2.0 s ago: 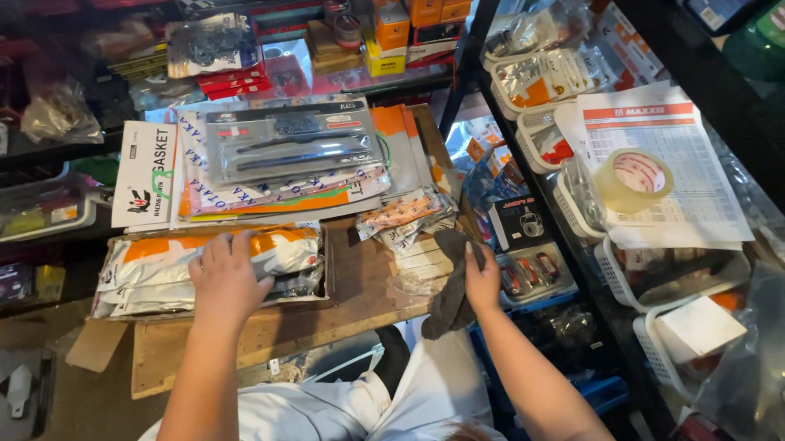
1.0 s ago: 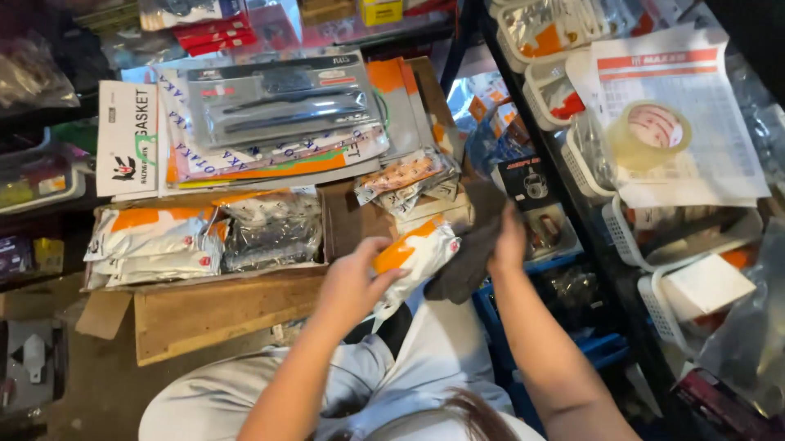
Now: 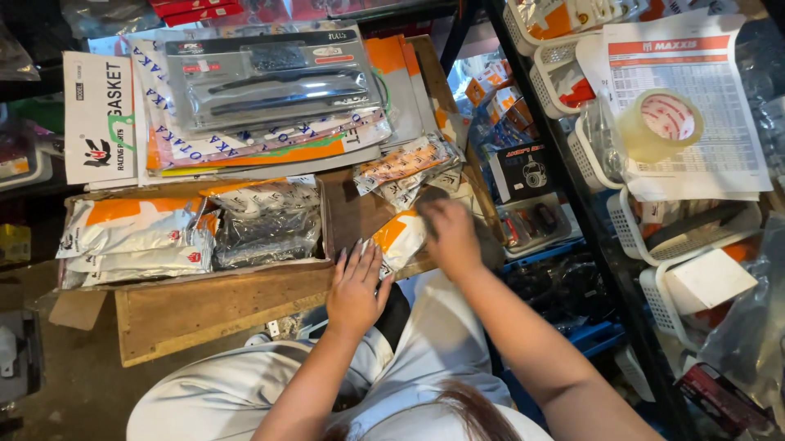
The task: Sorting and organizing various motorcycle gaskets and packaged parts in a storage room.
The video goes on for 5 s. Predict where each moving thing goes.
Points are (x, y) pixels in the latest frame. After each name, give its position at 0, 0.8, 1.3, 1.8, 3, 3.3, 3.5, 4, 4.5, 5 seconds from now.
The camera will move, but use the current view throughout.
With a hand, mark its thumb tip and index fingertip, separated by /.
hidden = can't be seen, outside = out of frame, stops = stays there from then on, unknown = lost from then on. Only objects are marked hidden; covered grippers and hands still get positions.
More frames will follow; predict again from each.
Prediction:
dark grey cloth: (466, 233) (456, 242) (462, 247) (461, 247) (470, 241) (503, 256) (539, 252) (472, 243) (466, 250) (471, 239)
orange and white parts packet: (400, 238) (408, 234) (431, 207) (415, 176) (397, 174) stops
orange and white parts packet: (135, 223) (135, 223) (135, 223) (135, 223) (266, 193) (407, 249) (444, 273) (422, 267) (408, 263) (413, 246)
left hand: (392, 275)/(381, 248) (400, 273)/(384, 243) (411, 238)/(412, 214) (396, 202)/(390, 176) (269, 215)/(274, 204) (410, 274)/(418, 260) (434, 292)/(438, 261) (405, 271)/(410, 249) (413, 281)/(407, 252) (405, 280)/(409, 254)
right hand: (429, 238)/(424, 214) (445, 204)/(445, 197) (477, 198)/(475, 194) (475, 199)/(474, 194) (491, 191)/(492, 187) (566, 213)/(554, 204) (587, 240)/(585, 213) (492, 234)/(479, 214) (414, 260)/(420, 225) (436, 230)/(437, 218)

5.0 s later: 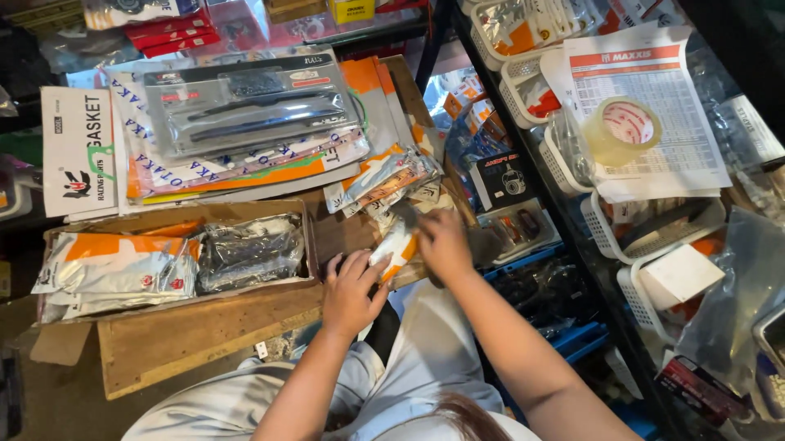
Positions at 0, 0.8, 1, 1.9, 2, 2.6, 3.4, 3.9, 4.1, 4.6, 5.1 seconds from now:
dark grey cloth: (451, 240) (433, 253) (427, 250) (426, 251) (425, 251) (424, 259) (490, 240) (434, 267) (432, 265) (465, 248) (432, 258)
orange and white parts packet: (395, 250) (391, 225) (374, 179) (379, 178) (375, 182) (360, 175) stops
orange and white parts packet: (116, 260) (116, 260) (116, 260) (116, 260) (116, 260) (96, 274) (414, 280) (365, 288) (361, 286) (384, 264) (382, 256)
left hand: (389, 283)/(391, 257) (375, 244)/(365, 222) (359, 198)/(352, 184) (384, 211)/(372, 180) (391, 214)/(376, 188) (169, 292)/(116, 266) (410, 309)/(424, 301) (356, 304)/(366, 287) (370, 310)/(351, 277) (378, 297)/(360, 263) (371, 291)/(357, 266)
right hand: (417, 233)/(417, 223) (429, 240)/(433, 234) (428, 242)/(430, 237) (426, 244)/(429, 237) (426, 244)/(429, 237) (422, 244)/(424, 238) (522, 224)/(518, 216) (371, 282)/(357, 258) (368, 277)/(364, 248) (417, 251)/(410, 225) (382, 267)/(372, 257)

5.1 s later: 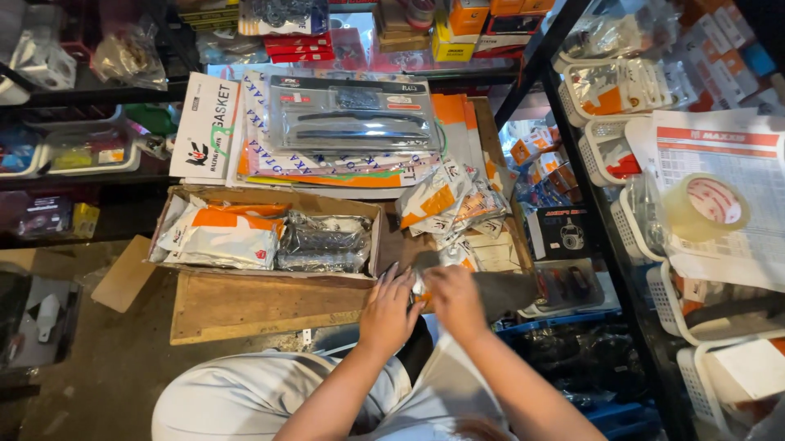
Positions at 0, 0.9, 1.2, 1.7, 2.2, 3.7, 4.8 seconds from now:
dark grey cloth: (485, 287) (504, 279) (500, 283) (517, 276) (515, 283) (505, 276) (516, 286)
orange and white parts packet: (437, 274) (435, 276) (446, 266) (448, 270) (440, 266) (423, 210) (423, 210)
orange and white parts packet: (224, 234) (224, 234) (224, 234) (224, 234) (224, 234) (233, 241) (448, 274)
left hand: (422, 305)/(413, 278) (426, 299)/(424, 269) (423, 300)/(423, 273) (430, 304)/(424, 271) (416, 294)/(408, 288) (229, 269)/(239, 235) (462, 314)/(463, 277)
right hand: (434, 285)/(427, 274) (454, 256)/(455, 253) (444, 283)/(441, 275) (477, 256)/(479, 251) (478, 257)/(479, 249) (479, 256)/(480, 254) (529, 272)/(534, 266)

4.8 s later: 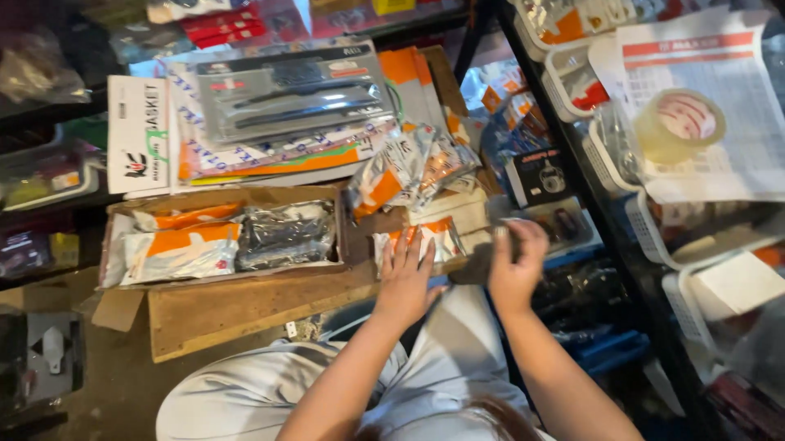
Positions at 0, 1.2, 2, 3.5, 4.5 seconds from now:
dark grey cloth: (488, 247) (493, 240) (494, 246) (474, 273) (462, 246)
orange and white parts packet: (420, 245) (413, 245) (412, 245) (420, 238) (410, 259)
left hand: (440, 283)/(436, 245) (410, 277)/(391, 241) (409, 277)/(391, 242) (411, 281)/(390, 242) (397, 293)/(400, 270)
right hand: (501, 231)/(505, 224) (436, 221)/(440, 219) (435, 231)/(434, 223) (439, 268)/(436, 267) (456, 213)/(457, 208)

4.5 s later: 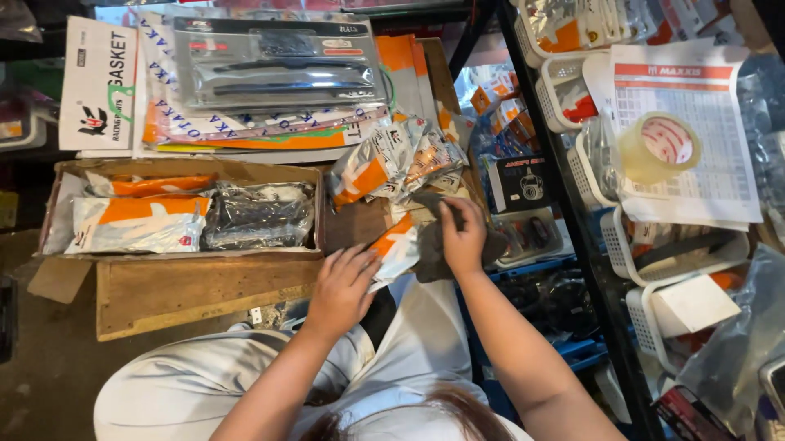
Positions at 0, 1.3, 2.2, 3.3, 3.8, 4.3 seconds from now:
dark grey cloth: (446, 240) (439, 248) (444, 250) (464, 250) stops
orange and white parts packet: (395, 250) (376, 166) stops
orange and white parts packet: (139, 224) (139, 224) (172, 224) (431, 238) (401, 244) (398, 245)
left hand: (379, 283)/(384, 260) (371, 267)/(374, 234) (166, 208)/(163, 198) (409, 249)/(415, 218) (388, 274)/(386, 245) (388, 275)/(385, 245)
right hand: (443, 206)/(445, 201) (422, 220)/(424, 214) (432, 217)/(432, 214) (470, 227)/(477, 220) (402, 252)/(402, 233) (405, 251)/(406, 233)

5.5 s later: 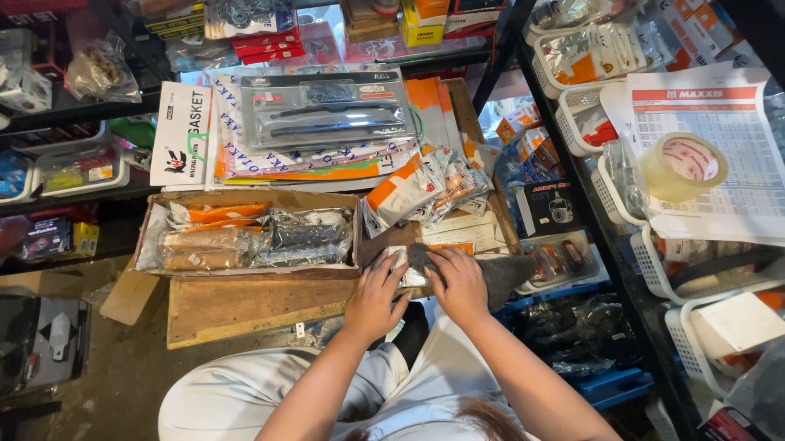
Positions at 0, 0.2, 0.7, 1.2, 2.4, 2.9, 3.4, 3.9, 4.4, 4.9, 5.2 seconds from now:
dark grey cloth: (483, 273) (483, 273) (488, 269) (468, 280) (481, 273) (471, 275) (465, 281) (463, 281) (468, 281) (476, 279) (478, 279)
orange and white parts packet: (421, 263) (421, 264) (420, 260) (430, 257) (425, 254) (422, 261) (409, 160) (367, 187) stops
orange and white parts packet: (221, 213) (221, 213) (221, 213) (221, 213) (221, 213) (221, 213) (221, 213) (221, 213) (220, 222) (223, 205) (397, 222)
left hand: (409, 293)/(406, 264) (409, 292)/(406, 263) (411, 291)/(410, 262) (412, 290)/(413, 281) (412, 290)/(418, 274) (401, 287)/(410, 274) (403, 208)/(399, 188) (400, 255)/(403, 227) (207, 226)/(208, 210) (191, 214)/(189, 205) (367, 241)/(370, 231)
right hand: (427, 271)/(427, 254) (427, 271)/(427, 254) (440, 267)/(439, 255) (418, 274)/(417, 262) (433, 266)/(437, 262) (473, 250)/(476, 242) (471, 253)/(473, 248) (469, 253)/(472, 248) (471, 254)/(474, 248) (475, 253)/(478, 248) (498, 247)/(502, 245)

